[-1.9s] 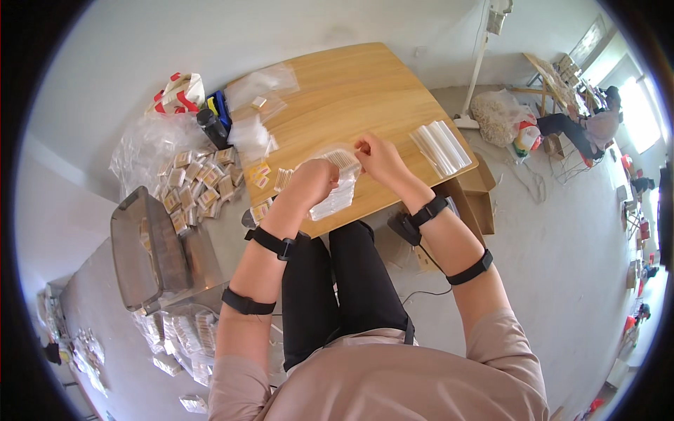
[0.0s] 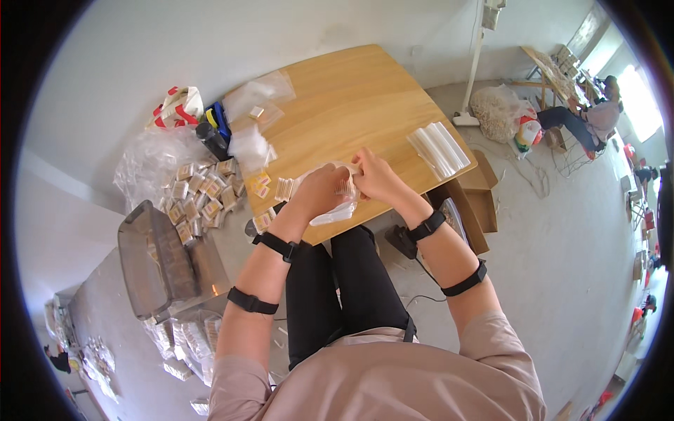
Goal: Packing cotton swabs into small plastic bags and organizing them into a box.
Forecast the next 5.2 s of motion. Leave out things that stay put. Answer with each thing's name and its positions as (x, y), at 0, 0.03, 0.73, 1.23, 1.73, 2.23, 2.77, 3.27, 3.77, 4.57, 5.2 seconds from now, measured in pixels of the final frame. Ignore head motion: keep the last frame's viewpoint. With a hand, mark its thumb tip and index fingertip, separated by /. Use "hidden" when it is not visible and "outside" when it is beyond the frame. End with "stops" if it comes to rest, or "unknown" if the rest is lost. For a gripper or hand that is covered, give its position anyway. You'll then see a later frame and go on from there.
clear zip bag for swab packs: (335, 200) (333, 200) (329, 195) (334, 187) (334, 187) (334, 187) (331, 194) (328, 197) (327, 196) (321, 197) (320, 196)
small cotton swab pack: (347, 187) (345, 186) (335, 186) (326, 185) stops
small cotton swab pack: hidden hidden hidden hidden (186, 208) (263, 204) (313, 192) (304, 193) (296, 193) (303, 196) (303, 196)
left hand: (344, 194)/(341, 177) (344, 194)/(342, 178) (347, 177)/(343, 176) (211, 209)/(202, 206) (199, 210)/(193, 206) (275, 214)/(283, 205) (302, 185)/(305, 197) (302, 192)/(307, 202) (309, 198)/(310, 205) (224, 221)/(222, 218) (206, 220)/(204, 218)
right hand: (358, 174)/(358, 161) (356, 175)/(357, 162) (352, 161)/(356, 158) (413, 191)/(410, 194) (378, 246)/(377, 247) (303, 227)/(281, 204) (331, 190)/(319, 178) (321, 208)/(305, 182) (321, 207)/(313, 191) (366, 194)/(358, 186) (387, 218)/(381, 217)

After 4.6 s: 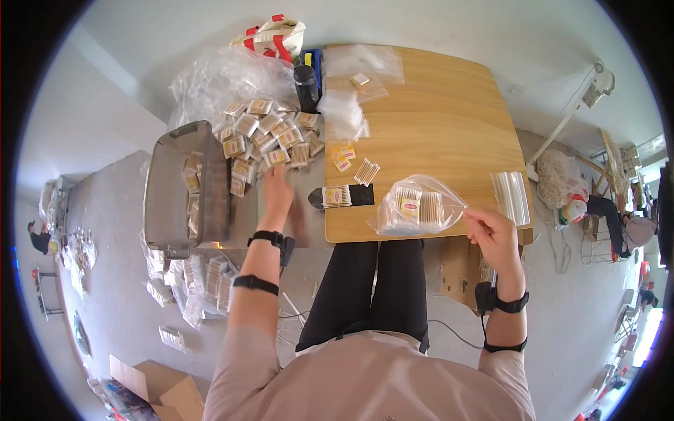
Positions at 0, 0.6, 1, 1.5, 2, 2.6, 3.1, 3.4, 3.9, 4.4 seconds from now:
small cotton swab pack: hidden hidden (331, 196) (459, 200) (448, 203) (437, 205) (438, 207) stops
left hand: (287, 175)/(286, 171) (265, 166)/(264, 162) (299, 183)/(301, 181) (412, 206)/(416, 206) (396, 204)/(395, 203) (415, 212)/(421, 195) (431, 202)/(430, 198) (440, 216)/(440, 212) (278, 170)/(276, 157) (282, 171)/(280, 163)
right hand: (465, 225)/(461, 214) (461, 249)/(456, 245) (421, 245)/(421, 220) (459, 198)/(461, 186) (428, 207)/(425, 199) (446, 201)/(454, 198) (448, 194)/(449, 196) (456, 200)/(457, 201) (482, 226)/(477, 229) (455, 248)/(454, 245)

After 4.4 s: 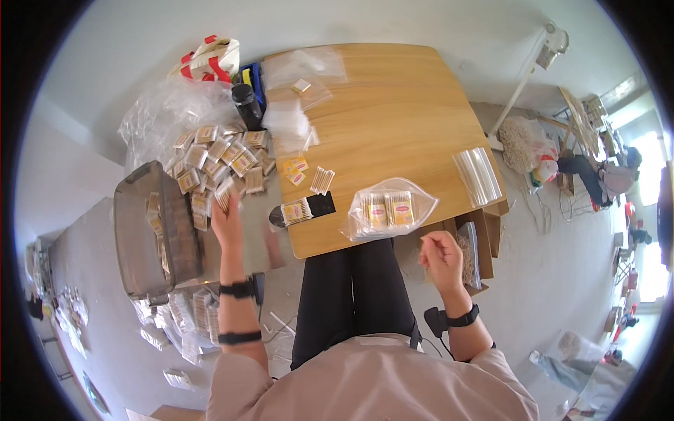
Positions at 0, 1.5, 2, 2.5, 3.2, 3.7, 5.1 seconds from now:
clear zip bag for swab packs: (389, 209) (374, 216) stops
small cotton swab pack: (224, 193) hidden hidden (369, 220) stops
left hand: (234, 200)/(230, 192) (354, 214)/(348, 204) (377, 214)/(380, 209) (331, 214)/(336, 205) (229, 217)/(224, 206) (226, 217)/(217, 204) unknown
right hand: (423, 243)/(421, 240) (360, 224)/(355, 217) (401, 180)/(405, 173) (414, 195)/(416, 192) (448, 198)/(442, 202) (439, 195)/(434, 199) (432, 201)/(425, 205)

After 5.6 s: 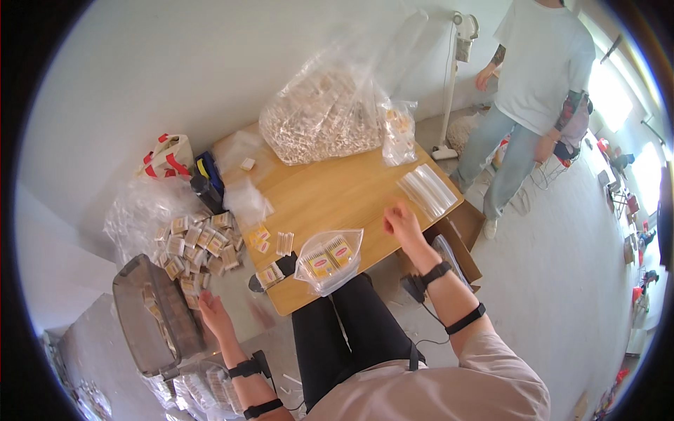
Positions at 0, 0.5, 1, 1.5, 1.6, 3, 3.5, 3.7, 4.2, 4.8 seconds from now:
small cotton swab pack: (231, 257) (231, 257) (231, 256) (220, 267) stops
large empty clear plastic bag: (145, 208) (145, 208) (145, 208) (145, 208) (145, 208) (442, 83) (553, 175) (555, 157) hidden hidden
left hand: (215, 298)/(203, 290) (225, 287)/(216, 280) (241, 258)/(226, 263) (215, 263)/(205, 264) (206, 246)/(193, 244) (408, 232)/(440, 206) (260, 312)/(259, 300) (252, 313)/(249, 301) (234, 285)/(224, 274) (213, 281)/(208, 270)
right hand: (385, 206)/(381, 206) (372, 199)/(367, 199) (395, 248)/(393, 252) (390, 262)/(388, 265) (395, 265)/(393, 269) (505, 146)/(498, 133) (568, 205)/(567, 194) (567, 208)/(562, 200) (454, 263)/(453, 262) (404, 270)/(402, 269)

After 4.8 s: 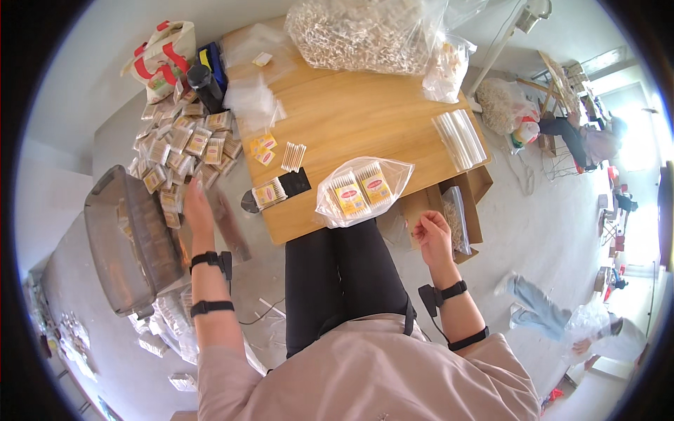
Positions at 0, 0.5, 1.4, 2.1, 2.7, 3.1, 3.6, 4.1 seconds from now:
clear zip bag for swab packs: (361, 191) (361, 191) (355, 197) (364, 190) (353, 195) (356, 198) (350, 201) (348, 200)
small cotton swab pack: (204, 177) (358, 242) (363, 181) (377, 189) (373, 191) (371, 192) hidden hidden
left hand: (200, 191)/(195, 177) (340, 248)/(341, 225) (324, 198)/(316, 177) (359, 201)/(359, 193) (359, 233)/(355, 221) (352, 236)/(353, 229) stops
right hand: (425, 217)/(423, 216) (377, 250)/(372, 227) (378, 199)/(370, 191) (406, 214)/(403, 209) (376, 197)/(363, 192) (375, 193)/(381, 183) (372, 194)/(368, 188) (362, 203)/(361, 202)

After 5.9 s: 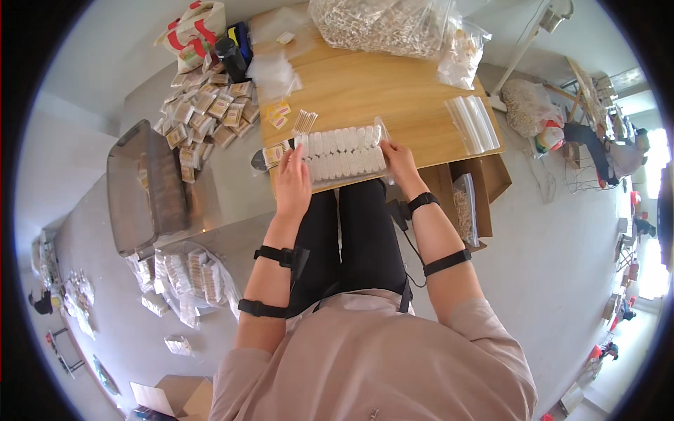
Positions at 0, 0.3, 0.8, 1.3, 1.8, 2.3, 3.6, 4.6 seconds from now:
left hand: (305, 164)/(299, 146) (297, 183)/(296, 167) (303, 181)/(303, 166) (313, 179)/(311, 164) (318, 171)/(317, 157) (325, 167)/(325, 153) (339, 173)/(343, 157) (352, 171)/(355, 152)

